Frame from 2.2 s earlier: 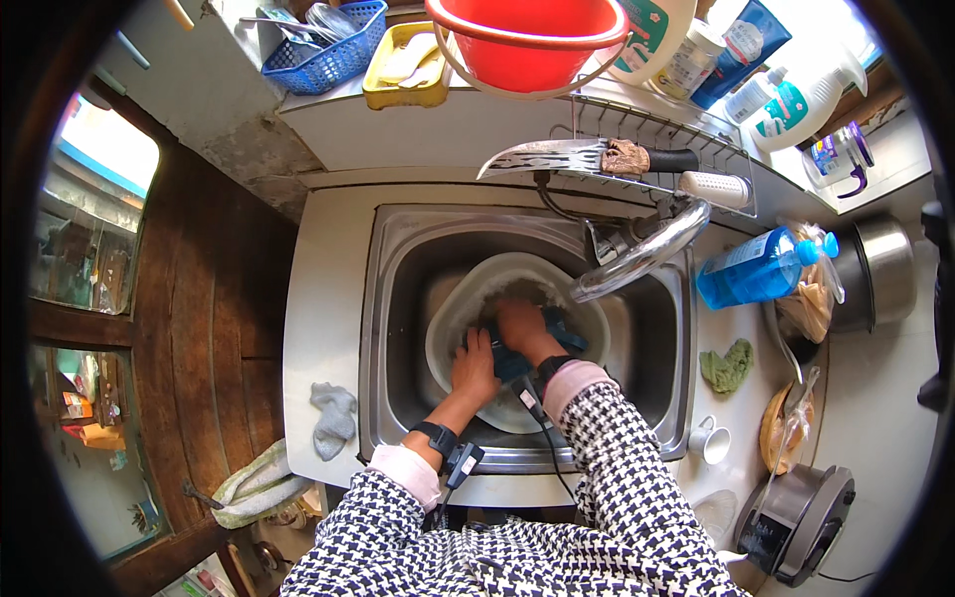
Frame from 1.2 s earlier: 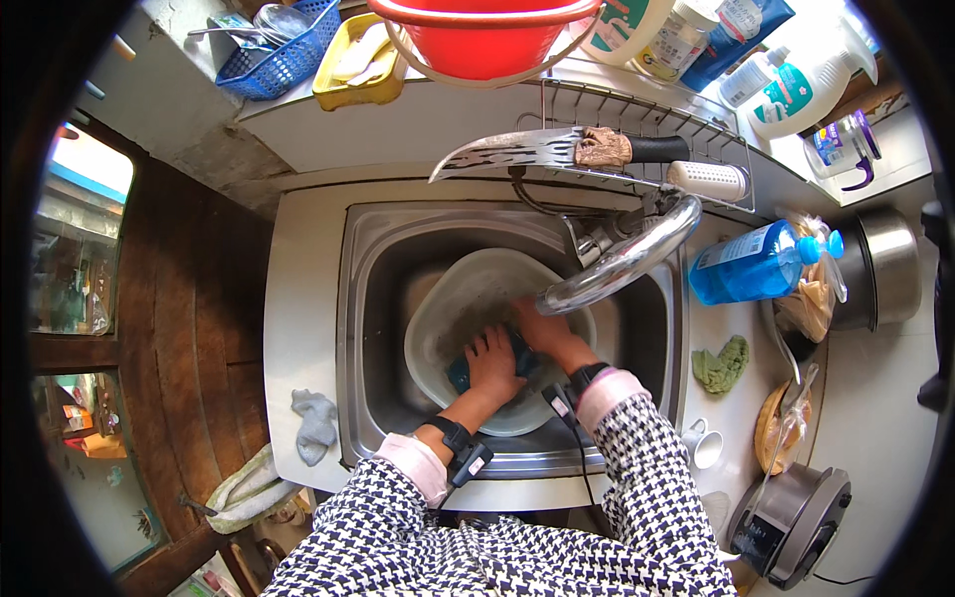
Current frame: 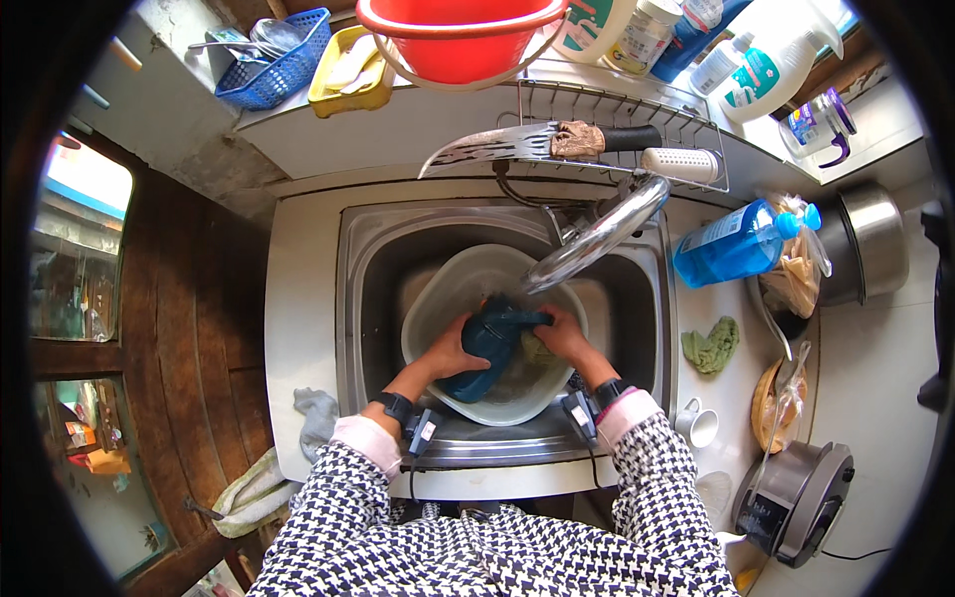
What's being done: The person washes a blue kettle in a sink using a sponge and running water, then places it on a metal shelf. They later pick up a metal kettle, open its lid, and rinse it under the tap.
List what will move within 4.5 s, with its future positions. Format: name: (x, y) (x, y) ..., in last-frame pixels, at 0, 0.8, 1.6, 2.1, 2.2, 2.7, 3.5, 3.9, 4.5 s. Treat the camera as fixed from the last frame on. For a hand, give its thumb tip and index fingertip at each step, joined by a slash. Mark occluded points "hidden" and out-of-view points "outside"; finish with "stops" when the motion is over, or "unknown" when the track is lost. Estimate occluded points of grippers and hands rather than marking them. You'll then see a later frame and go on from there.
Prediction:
blue kettle: (486, 348) (477, 351) (461, 365) (438, 361) (440, 374) (434, 362) (436, 348) (431, 346) (455, 346)
green washing cloth: (539, 346) (500, 338) (516, 328) (484, 345) (447, 353) (475, 344) (490, 349) (468, 341) (513, 356)
left hand: (486, 364)/(471, 315) (453, 374)/(463, 354) (423, 414)/(419, 405) (424, 418)/(415, 408) (423, 420)/(418, 409) (428, 415)/(420, 404) (394, 357)/(410, 380) (394, 344)/(413, 365) (430, 341)/(422, 331)
right hand: (534, 333)/(531, 316) (506, 345)/(509, 319) (525, 341)/(518, 321) (497, 368)/(491, 341) (473, 369)/(463, 344) (486, 361)/(482, 341) (493, 357)/(496, 336) (486, 352)/(481, 337) (519, 362)/(516, 351)

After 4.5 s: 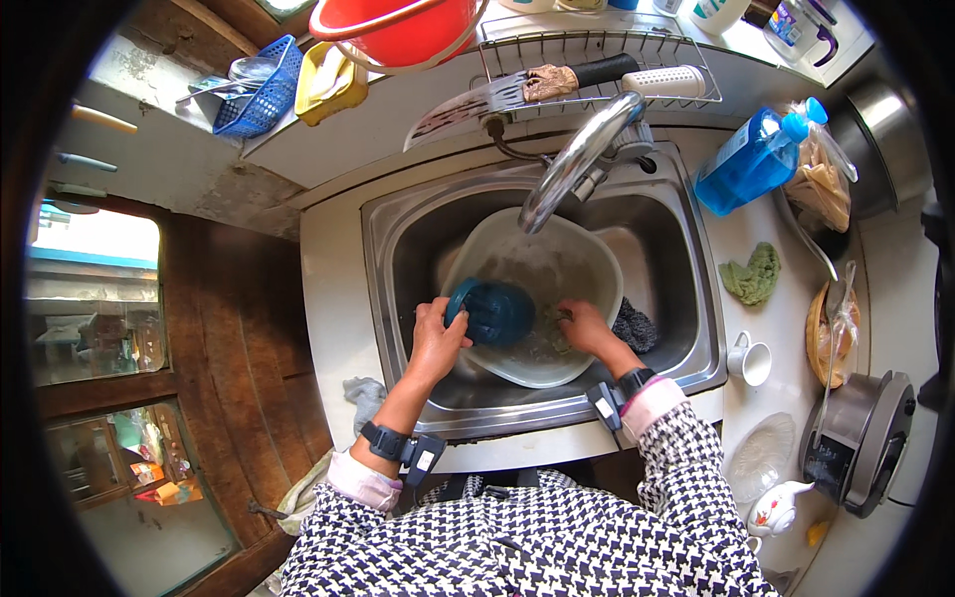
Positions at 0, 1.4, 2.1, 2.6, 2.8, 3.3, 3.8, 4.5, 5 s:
blue kettle: (489, 313) (524, 320) (519, 332) (521, 335) (521, 342) (512, 328) (511, 332) (506, 326) (495, 347)
green washing cloth: (555, 318) (535, 313) (494, 314) (508, 318) (529, 288) (558, 299) (556, 300) (553, 301) (557, 313)
left hand: (463, 311)/(455, 304) (518, 339)/(525, 319) (505, 390)/(527, 373) (517, 394)/(525, 391) (515, 400)/(524, 393) (506, 393)/(518, 383) (511, 397)/(524, 388) (502, 394)/(511, 387) (480, 427)/(488, 419)
right hand: (561, 322)/(558, 312) (552, 335)/(541, 314) (530, 325)/(509, 313) (537, 337)/(514, 329) (550, 304)/(530, 293) (567, 303)/(555, 290) (551, 300)/(535, 286) (561, 309)/(552, 301) (563, 317)/(551, 303)

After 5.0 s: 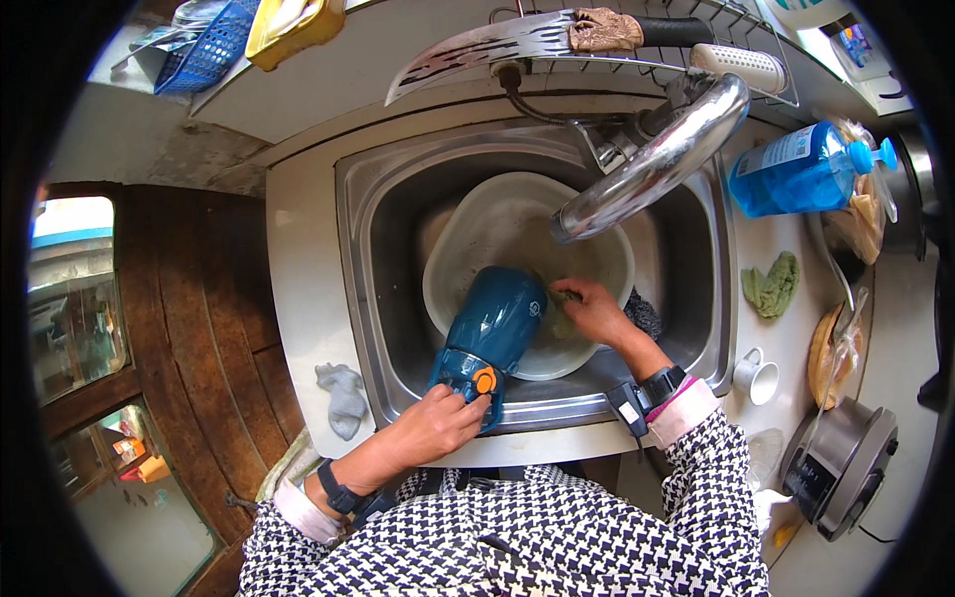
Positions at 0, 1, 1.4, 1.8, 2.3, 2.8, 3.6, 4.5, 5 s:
blue kettle: (488, 336) (475, 336) (475, 335) (477, 336) (479, 328) (480, 313) (480, 313) (479, 318) (443, 331)
green washing cloth: (558, 297) (536, 298) (534, 299) (536, 301) (541, 271) (520, 262) (527, 256) (538, 266) (463, 302)
left hand: (468, 427)/(476, 418) (459, 436)/(468, 426) (463, 435)/(471, 425) (463, 434)/(473, 423) (463, 415)/(470, 407) (477, 386)/(482, 385) (472, 383)/(480, 381) (431, 340)/(443, 337) (385, 363)/(375, 355)
right hand: (565, 303)/(552, 284) (517, 281)/(519, 277) (518, 285)/(521, 280) (518, 287)/(519, 281) (540, 277)/(539, 258) (531, 301)/(519, 279) (539, 273)/(522, 254) (543, 274)/(530, 253) (494, 334)/(473, 309)

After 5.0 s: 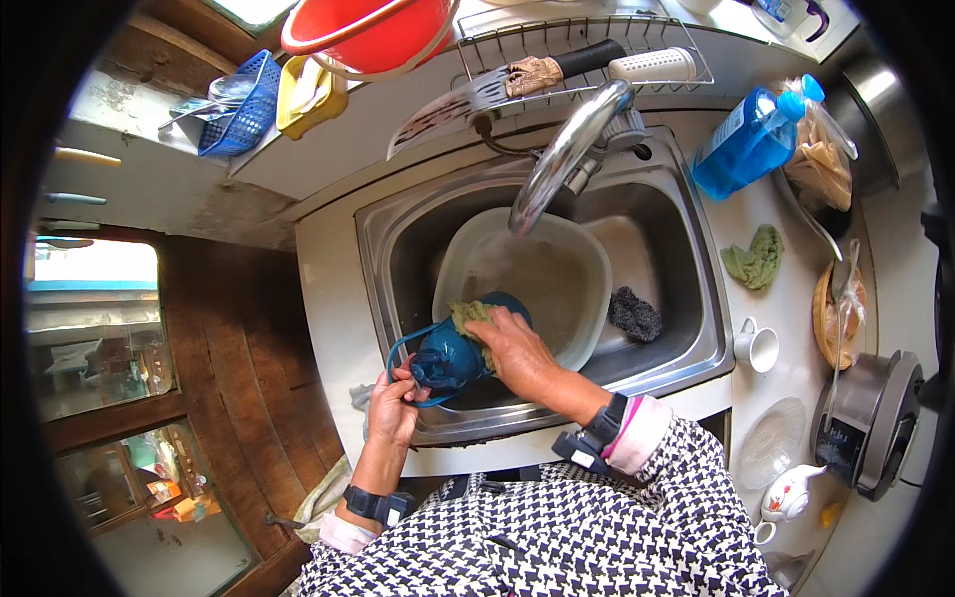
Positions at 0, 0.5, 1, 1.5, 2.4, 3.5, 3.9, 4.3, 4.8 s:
blue kettle: (460, 348) (441, 338) (440, 339) (440, 341) (442, 326) (488, 276) (499, 264) (521, 260) (536, 264)
green washing cloth: (473, 318) (508, 329) (530, 300) (503, 328) (541, 330) hidden hidden hidden hidden
left hand: (411, 380)/(402, 373) (393, 384)/(383, 380) (389, 382)/(386, 381) (387, 384)/(386, 382) (391, 352)/(388, 347) (465, 277)/(460, 263) (473, 258)/(472, 246) (498, 246)/(499, 236) (528, 239)/(526, 234)
right hand: (503, 343)/(482, 323) (517, 338)/(503, 313) (532, 314)/(523, 292) (512, 335)/(498, 312) (555, 336)/(536, 322) (555, 192)/(551, 160) (546, 185)/(538, 164) (545, 182)/(532, 178) (560, 244)/(555, 235)

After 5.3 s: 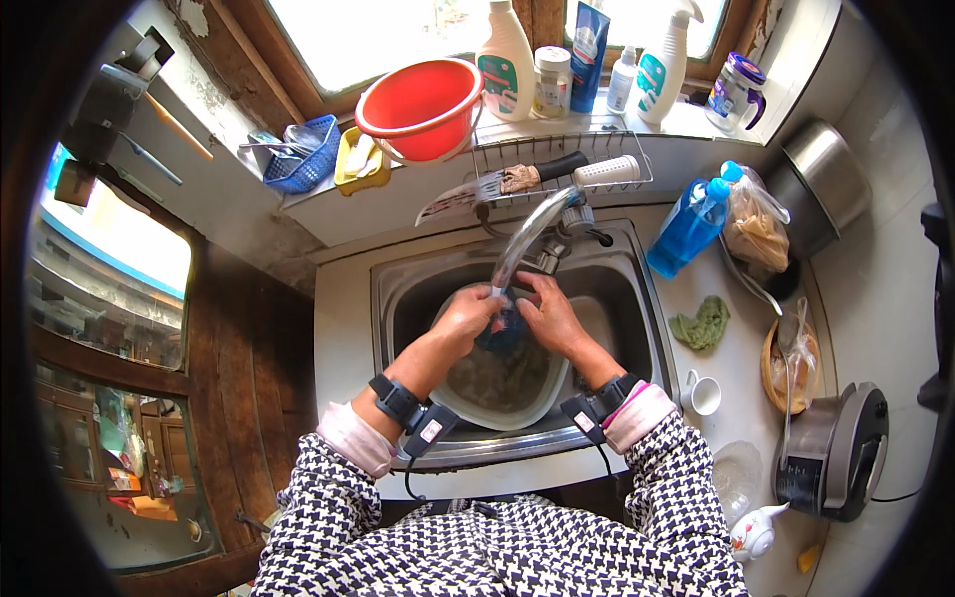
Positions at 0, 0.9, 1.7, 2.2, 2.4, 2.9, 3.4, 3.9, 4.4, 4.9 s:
blue kettle: (504, 324) (495, 313) (485, 313) (484, 310) (484, 313) (482, 319) (494, 338) (500, 335) (470, 371) (421, 379)
left hand: (507, 299)/(508, 304) (455, 261)/(463, 269) (403, 281)/(420, 288) (410, 278)/(421, 284) (405, 284)/(420, 289) (432, 315)/(440, 311) (490, 417)/(497, 400) (487, 399)/(491, 385) (454, 363)/(457, 366) (393, 372)/(400, 372)
right hand: (521, 303)/(521, 274) (540, 317)/(535, 325) (538, 304)/(542, 298) (540, 304)/(537, 302) (514, 318)/(533, 296) (512, 319)/(533, 301) (536, 310)/(515, 310) (539, 309)/(513, 315) (506, 290)/(499, 269) (524, 256)/(525, 243)

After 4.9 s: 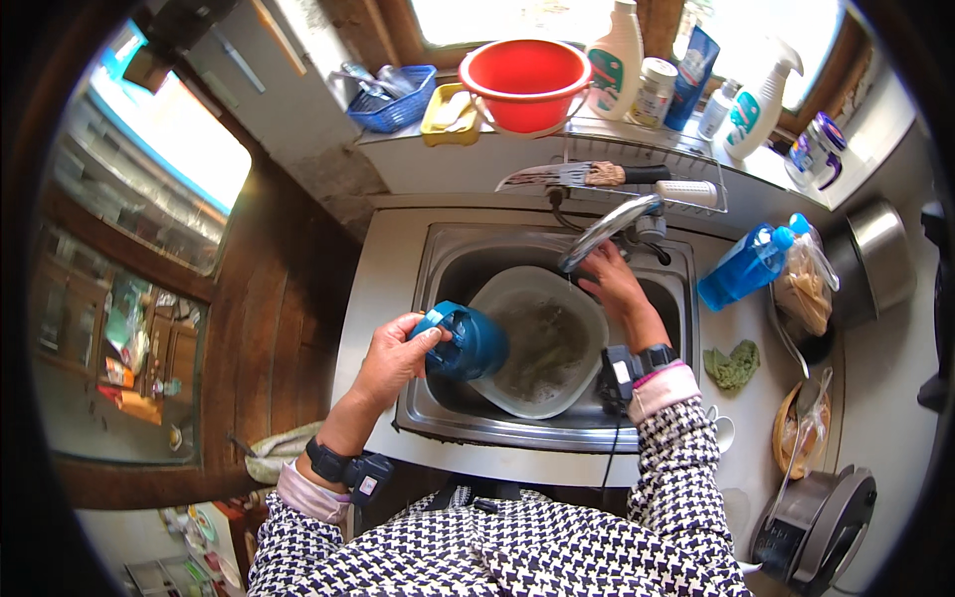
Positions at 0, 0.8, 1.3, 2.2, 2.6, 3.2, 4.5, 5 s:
blue kettle: (463, 342) (419, 375) (456, 350) (474, 312) (481, 328) (418, 422) (313, 581) outside
chrome tap handle: (613, 251) (596, 289) (596, 289) hidden hidden hidden hidden hidden
left hand: (437, 328)/(443, 329) (344, 414)/(360, 410) (405, 405)/(378, 381) (417, 356)/(405, 341) (415, 362)/(414, 351) (374, 475)/(355, 462) (307, 591)/(314, 591) outside
right hand: (588, 252)/(590, 240) (499, 350)/(456, 357) (555, 341)/(495, 303) (534, 326)/(559, 257) (557, 326)/(551, 279) (487, 382)/(457, 385) (329, 509)/(334, 513) (287, 562)/(303, 573)

